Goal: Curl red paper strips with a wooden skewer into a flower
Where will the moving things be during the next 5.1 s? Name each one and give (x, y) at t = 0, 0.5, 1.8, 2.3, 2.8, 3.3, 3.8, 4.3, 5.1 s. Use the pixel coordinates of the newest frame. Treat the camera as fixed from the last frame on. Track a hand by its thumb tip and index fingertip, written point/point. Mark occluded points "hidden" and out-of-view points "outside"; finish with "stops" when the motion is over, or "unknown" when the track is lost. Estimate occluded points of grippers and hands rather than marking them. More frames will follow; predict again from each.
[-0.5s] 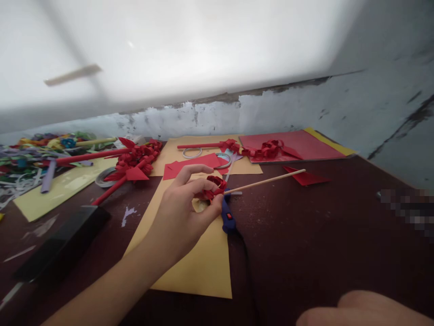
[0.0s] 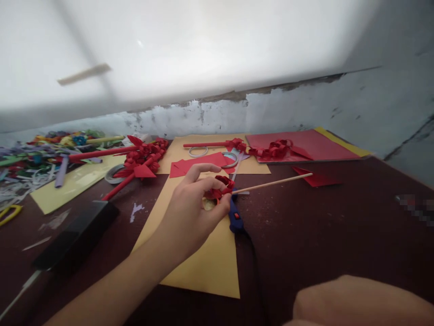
red curled paper flower: (222, 188) (223, 185) (235, 199) (230, 200) (228, 200) (238, 205) (240, 206) (242, 205) (237, 207)
wooden skewer: (272, 184) (283, 181) (295, 205) (286, 204) (289, 200) (300, 205) stops
left hand: (225, 194)/(228, 196) (227, 192)/(231, 195) (236, 209)/(243, 211) (232, 211)/(239, 211) (230, 211)/(241, 209) (241, 218)/(248, 216) (248, 218)/(253, 216) (249, 211)/(250, 222) (246, 217)/(242, 221)

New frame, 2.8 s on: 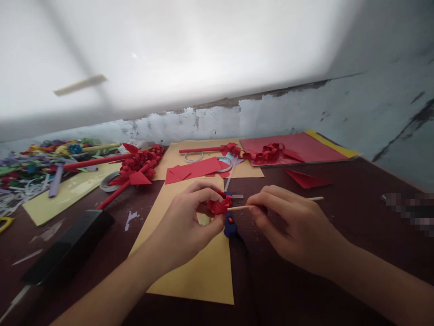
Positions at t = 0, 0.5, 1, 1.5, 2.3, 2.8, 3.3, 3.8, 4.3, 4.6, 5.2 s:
red curled paper flower: (218, 205) (227, 210) (229, 211) (231, 209) (226, 212) (225, 211) (229, 209) (237, 212) stops
wooden skewer: (275, 204) (283, 208) (288, 207) (288, 207) (286, 207) (285, 207) (285, 218) (285, 229) (285, 229) (285, 229) (279, 229)
left hand: (221, 216)/(231, 214) (231, 222)/(236, 220) (236, 222)/(240, 221) (237, 216)/(239, 227) (234, 221)/(231, 225) (234, 223)/(232, 225) (231, 206)/(231, 226) (239, 209)/(240, 228) (239, 216)/(247, 224) (239, 221)/(250, 224) (235, 228)/(241, 229)
right hand: (252, 207)/(247, 211) (258, 209)/(248, 214) (251, 209)/(252, 217) (246, 217)/(248, 218) (246, 217)/(245, 218) (245, 217)/(244, 217) (250, 228)/(249, 223) (241, 222)/(250, 216) (245, 220)/(249, 215) (245, 219)/(248, 215) (244, 225)/(246, 214)

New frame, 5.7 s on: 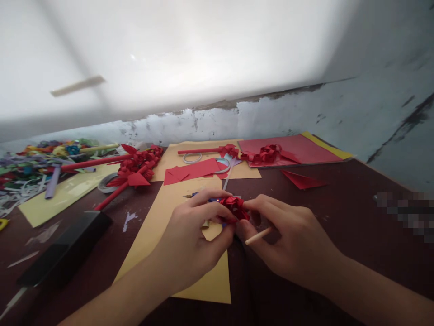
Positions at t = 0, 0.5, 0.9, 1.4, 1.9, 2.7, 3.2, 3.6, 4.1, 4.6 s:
red curled paper flower: (234, 208) (232, 213) (235, 215) (235, 216) (235, 214) (238, 215) (238, 215) (238, 217) (238, 218) (233, 215)
wooden skewer: (272, 228) (277, 235) (278, 237) (280, 244) (281, 242) (280, 245) (282, 243) (280, 247) (280, 247) (284, 230)
left hand: (231, 224)/(238, 227) (233, 223)/(243, 224) (238, 219)/(243, 228) (237, 218)/(242, 229) (235, 215)/(239, 227) (238, 216)/(240, 228) (240, 217)/(245, 227) (239, 222)/(240, 230) (242, 219)/(245, 230) (233, 219)/(238, 228)
right hand: (245, 220)/(241, 214) (240, 225)/(241, 212) (242, 223)/(241, 215) (243, 223)/(242, 215) (241, 224)/(243, 213) (250, 226)/(241, 214) (251, 226)/(243, 214) (247, 227)/(242, 219) (249, 226)/(241, 220) (250, 240)/(246, 214)

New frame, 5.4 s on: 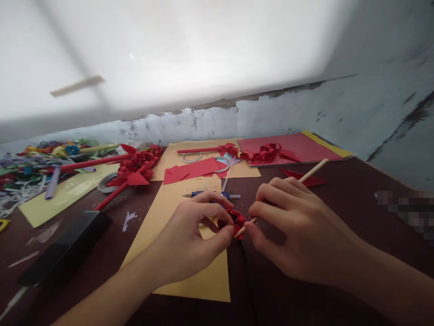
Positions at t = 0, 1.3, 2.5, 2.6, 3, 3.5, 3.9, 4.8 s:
wooden skewer: (281, 198) (279, 196) (252, 170) (249, 170) (254, 174) (252, 169) (248, 169) (265, 174)
left hand: (232, 227)/(235, 238) (235, 230)/(237, 243) (239, 216)/(240, 229) (240, 216)/(239, 231) (239, 221)/(236, 235) (241, 226)/(238, 236) (235, 222)/(240, 233) (235, 228)/(237, 235)
right hand: (249, 218)/(253, 223) (245, 220)/(248, 224) (239, 221)/(239, 220) (240, 221)/(240, 221) (240, 224)/(240, 228) (239, 224)/(239, 229) (240, 224)/(240, 226) (252, 192)/(247, 206)

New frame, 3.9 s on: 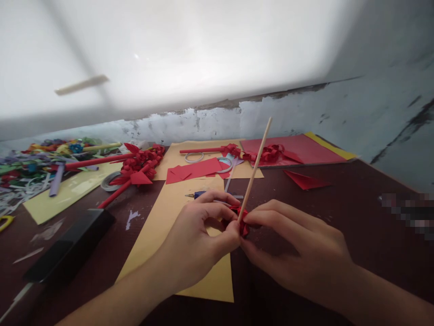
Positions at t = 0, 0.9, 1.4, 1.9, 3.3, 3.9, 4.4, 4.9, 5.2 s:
red curled paper flower: (239, 220) (238, 219) (241, 221) (241, 223) (239, 224) (232, 216) (230, 214) (236, 222) (236, 222)
wooden skewer: (254, 171) (272, 176) (292, 201) (286, 201) (290, 197) (284, 194) (281, 193) (280, 191) (277, 190)
left hand: (241, 223)/(246, 235) (240, 230)/(243, 237) (236, 224)/(248, 228) (243, 230)/(248, 232) (240, 224)/(243, 237) (235, 224)/(236, 231) (233, 224)/(236, 228) (236, 231)/(241, 240) (237, 232)/(238, 240)
right hand: (247, 226)/(247, 228) (258, 194)/(253, 208) (251, 192)/(253, 217) (254, 183)/(258, 218) (262, 179)/(261, 208) (247, 192)/(262, 224) (247, 194)/(257, 222) (247, 196)/(261, 225) (248, 198)/(256, 223)

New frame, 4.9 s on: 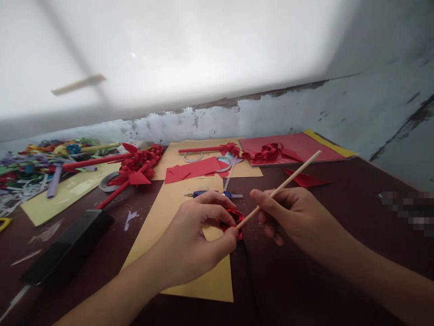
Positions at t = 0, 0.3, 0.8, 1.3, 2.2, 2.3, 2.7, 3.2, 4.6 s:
wooden skewer: (279, 189) (276, 188) (272, 185) (269, 187) (270, 185) (270, 184) (269, 183) (272, 182) (274, 186)
right hand: (246, 195)/(260, 224) (246, 197)/(255, 222) (243, 198)/(254, 222) (244, 199)/(254, 223) (245, 199)/(251, 222) (245, 201)/(251, 221) (245, 202)/(250, 221) (247, 201)/(250, 217) (249, 199)/(250, 204)

